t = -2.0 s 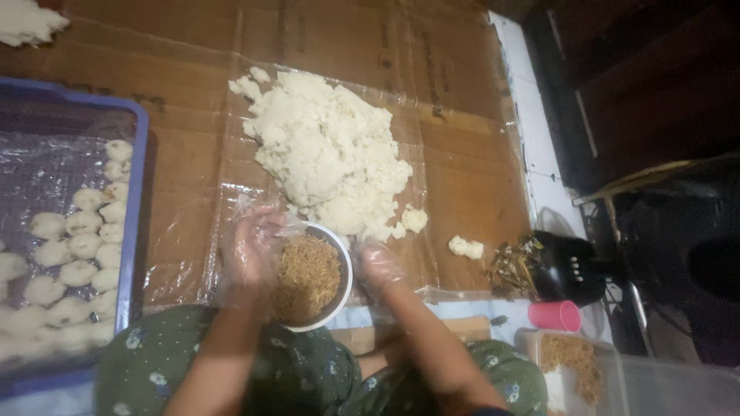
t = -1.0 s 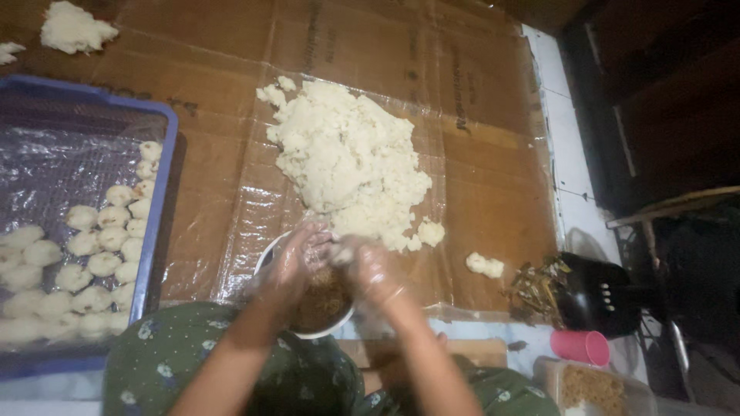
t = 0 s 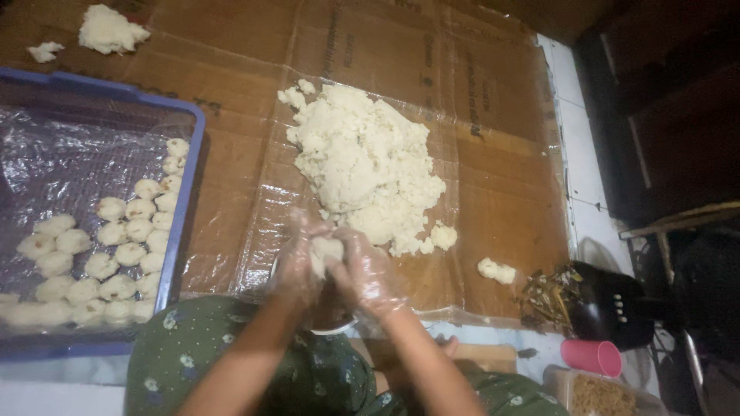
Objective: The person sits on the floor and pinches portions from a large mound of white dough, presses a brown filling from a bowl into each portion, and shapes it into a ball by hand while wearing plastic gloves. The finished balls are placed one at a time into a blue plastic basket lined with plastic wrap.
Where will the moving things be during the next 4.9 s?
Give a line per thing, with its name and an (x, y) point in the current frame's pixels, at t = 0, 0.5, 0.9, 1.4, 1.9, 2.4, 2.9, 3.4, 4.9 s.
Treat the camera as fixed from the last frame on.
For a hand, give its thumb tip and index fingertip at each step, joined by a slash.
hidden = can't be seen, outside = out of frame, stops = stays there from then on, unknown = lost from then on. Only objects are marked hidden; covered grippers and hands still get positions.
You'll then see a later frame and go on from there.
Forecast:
white dough ball: (325, 253) (318, 239) (335, 253) (335, 247) (326, 251) (336, 252) (327, 234) (337, 254) (327, 251)
left hand: (307, 232)/(314, 219) (322, 234)/(322, 229) (322, 267)/(329, 247) (327, 279)/(321, 235) (292, 234)/(320, 233) (332, 241)/(326, 258) (341, 287)/(315, 223) (335, 243)/(332, 245) (346, 256)/(357, 250)
right hand: (337, 254)/(340, 226) (346, 266)/(343, 267) (342, 248)/(345, 246) (339, 251)/(349, 242) (320, 261)/(311, 253) (334, 261)/(331, 250) (345, 249)/(335, 222) (336, 263)/(330, 253) (329, 261)/(330, 251)

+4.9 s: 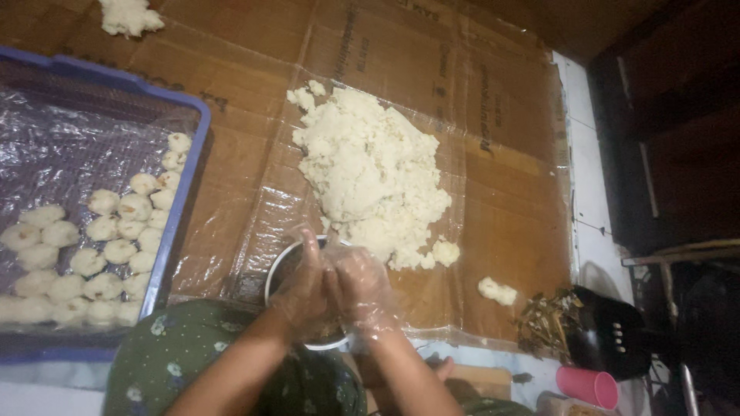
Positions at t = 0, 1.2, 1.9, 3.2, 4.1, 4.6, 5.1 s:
white dough ball: (330, 263) (479, 250) (531, 301) (522, 287) stops
left hand: (345, 265)/(356, 258) (314, 220)/(341, 235) (315, 223)/(335, 236) (326, 232)/(315, 237) (293, 229)/(285, 224) (306, 233)/(297, 213) (302, 243)/(296, 224)
right hand: (327, 269)/(329, 258) (503, 217)/(491, 228) (524, 300)/(526, 301) (368, 223)/(379, 218) (402, 265)/(403, 239) (404, 268)/(412, 242) (373, 270)/(375, 250)

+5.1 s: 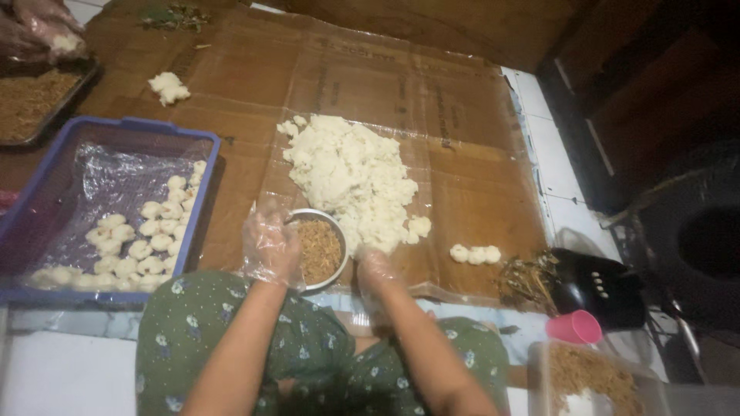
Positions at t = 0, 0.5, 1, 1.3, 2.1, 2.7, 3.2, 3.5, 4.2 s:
white dough ball: hidden hidden (380, 235) (404, 203) (406, 232) (397, 247) (300, 247) (310, 248) (297, 244)
left hand: (288, 231)/(282, 216) (286, 233)/(275, 220) (297, 247)/(284, 238) (297, 248)/(284, 240) (300, 246)/(282, 250) (301, 246)/(277, 241) (286, 214)/(321, 222) (298, 220)/(322, 228) (297, 240)/(296, 240)
right hand: (360, 261)/(361, 246) (346, 257)/(350, 245) (376, 244)/(373, 230) (393, 215)/(403, 198) (402, 226)/(403, 223) (393, 249)/(392, 237) (297, 258)/(296, 238) (314, 254)/(313, 230) (318, 264)/(318, 264)

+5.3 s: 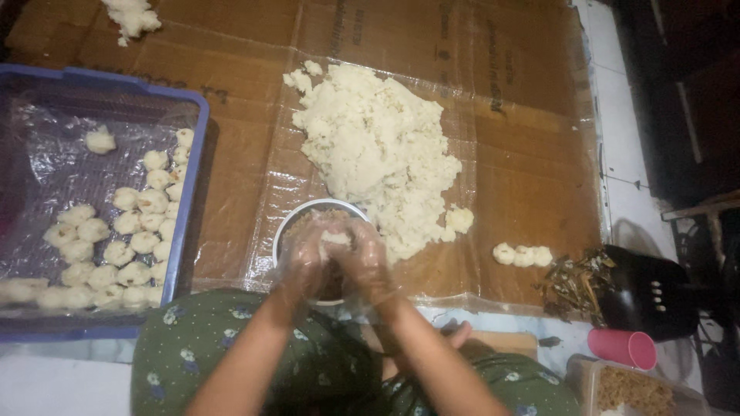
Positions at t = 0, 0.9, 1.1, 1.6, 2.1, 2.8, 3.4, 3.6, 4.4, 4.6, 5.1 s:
white dough ball: (333, 240) (338, 248) (347, 237) (327, 234) (335, 241) (312, 255) (467, 208) (523, 231) (546, 254) stops
left hand: (334, 245)/(334, 225) (331, 225)/(353, 249) (322, 218)/(360, 240) (311, 208)/(342, 219) (324, 219)/(356, 230) (291, 213)/(343, 209) (270, 208)/(317, 203) (268, 207)/(316, 203) (269, 209)/(302, 198) (273, 211)/(305, 200) (276, 207)/(308, 198)
right hand: (330, 248)/(328, 228) (342, 230)/(337, 218) (350, 223)/(339, 219) (385, 222)/(390, 220) (334, 243)/(337, 248) (310, 267)/(297, 244) (466, 191)/(459, 184) (503, 234)/(501, 223) (415, 234)/(411, 238) (411, 268)/(409, 260) (416, 264)/(423, 269)

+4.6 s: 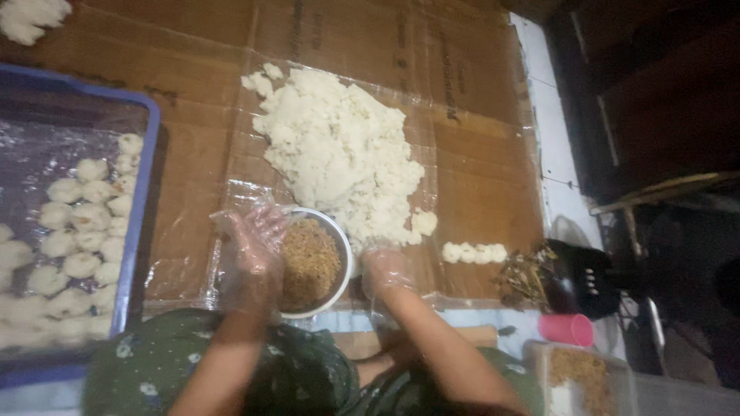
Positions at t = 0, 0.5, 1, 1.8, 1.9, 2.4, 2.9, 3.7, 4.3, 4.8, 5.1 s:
white dough ball: hidden hidden hidden (403, 217) (408, 211) (383, 230) (305, 245) (296, 230) (304, 244) stops
left hand: (230, 220)/(263, 207) (233, 216)/(267, 206) (234, 219)/(265, 211) (235, 216)/(268, 211) (238, 217)/(270, 213) (243, 216)/(276, 216) (276, 220)/(316, 227) (297, 225)/(297, 222) (293, 227)/(307, 224) (291, 234)/(310, 226) (292, 241)/(299, 234)
right hand: (375, 272)/(373, 264) (379, 269)/(386, 273) (370, 229)/(373, 216) (390, 224)/(395, 210) (394, 221)/(398, 209) (378, 234)/(381, 221) (310, 244)/(298, 245) (317, 262)/(313, 254) (307, 242)/(297, 232) (322, 248)/(317, 223) (308, 253)/(305, 227)

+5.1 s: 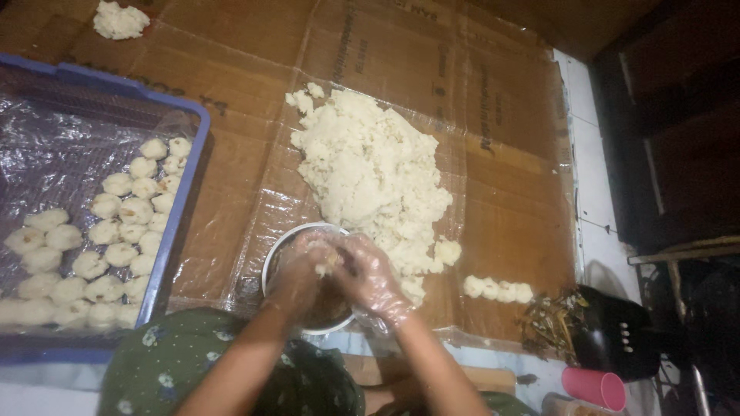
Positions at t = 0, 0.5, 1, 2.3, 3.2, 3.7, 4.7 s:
white dough ball: (326, 260) (327, 266) (324, 266) (347, 257) (335, 267) stops
left hand: (317, 256)/(324, 250) (319, 251)/(332, 248) (321, 267)/(325, 244) (336, 257)/(341, 259) (331, 239)/(328, 246) (338, 243)/(334, 252) (329, 232)/(324, 249)
right hand: (331, 270)/(331, 244) (337, 255)/(338, 250) (329, 266)/(322, 247) (361, 238)/(354, 256) (338, 280)/(325, 254) (336, 274)/(335, 273) (331, 274)/(328, 259)

